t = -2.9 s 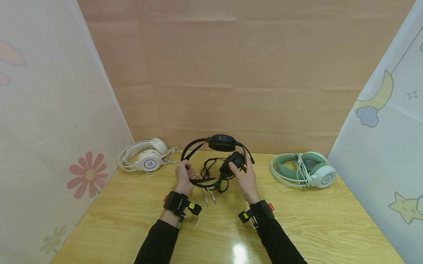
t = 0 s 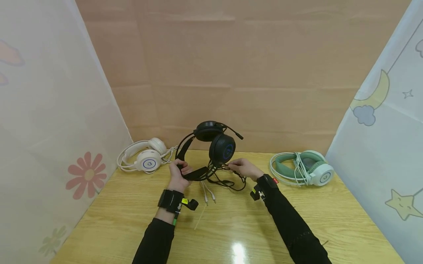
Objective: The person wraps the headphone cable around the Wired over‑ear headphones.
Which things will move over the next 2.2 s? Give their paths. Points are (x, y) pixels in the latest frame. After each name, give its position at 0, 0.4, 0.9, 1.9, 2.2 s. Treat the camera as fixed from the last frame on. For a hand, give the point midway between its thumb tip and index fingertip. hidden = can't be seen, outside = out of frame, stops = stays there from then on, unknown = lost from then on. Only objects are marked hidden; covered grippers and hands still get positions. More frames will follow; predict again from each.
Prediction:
black wired over-ear headset: (207, 149) (211, 158) (215, 166) (218, 170) hidden
right hand: (231, 168) (236, 158) (232, 153) (230, 147) unknown

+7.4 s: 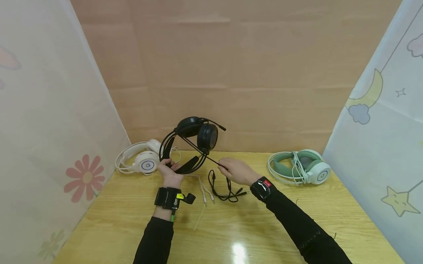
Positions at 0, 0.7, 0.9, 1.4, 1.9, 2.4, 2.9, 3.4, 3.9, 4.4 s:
black wired over-ear headset: (190, 143) (187, 144) (187, 143) (183, 142) (180, 140) (186, 142) (187, 143) (187, 143) (186, 142) (192, 142)
right hand: (224, 171) (228, 164) (229, 162) (229, 166) (236, 170) (197, 180) (192, 175) (218, 163) (228, 169) (232, 169)

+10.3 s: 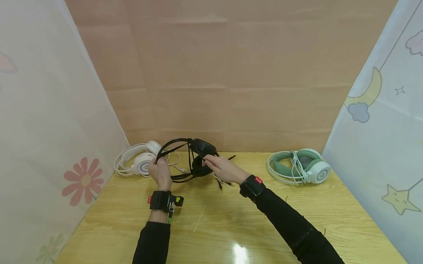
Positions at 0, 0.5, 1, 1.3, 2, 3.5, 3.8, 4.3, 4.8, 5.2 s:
black wired over-ear headset: (190, 158) (195, 157) (198, 158) (202, 157) (205, 158) (192, 147) (192, 145) (183, 142) stops
left hand: (163, 162) (171, 161) (176, 164) (178, 164) (182, 164) (172, 165) (172, 165) (166, 166) stops
right hand: (207, 165) (214, 167) (214, 168) (214, 171) (209, 179) (217, 179) (219, 178) (225, 175) (234, 169) (238, 173)

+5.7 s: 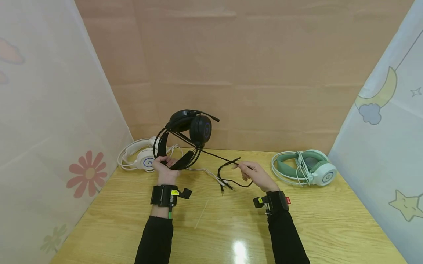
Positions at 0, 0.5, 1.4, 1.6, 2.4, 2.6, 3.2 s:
black wired over-ear headset: (184, 138) (184, 138) (189, 138) (191, 139) (203, 151) (206, 154) (217, 166)
left hand: (167, 161) (167, 161) (170, 161) (171, 159) (178, 160) (181, 160) (190, 161)
right hand: (243, 173) (245, 177) (234, 175) (233, 170) unknown

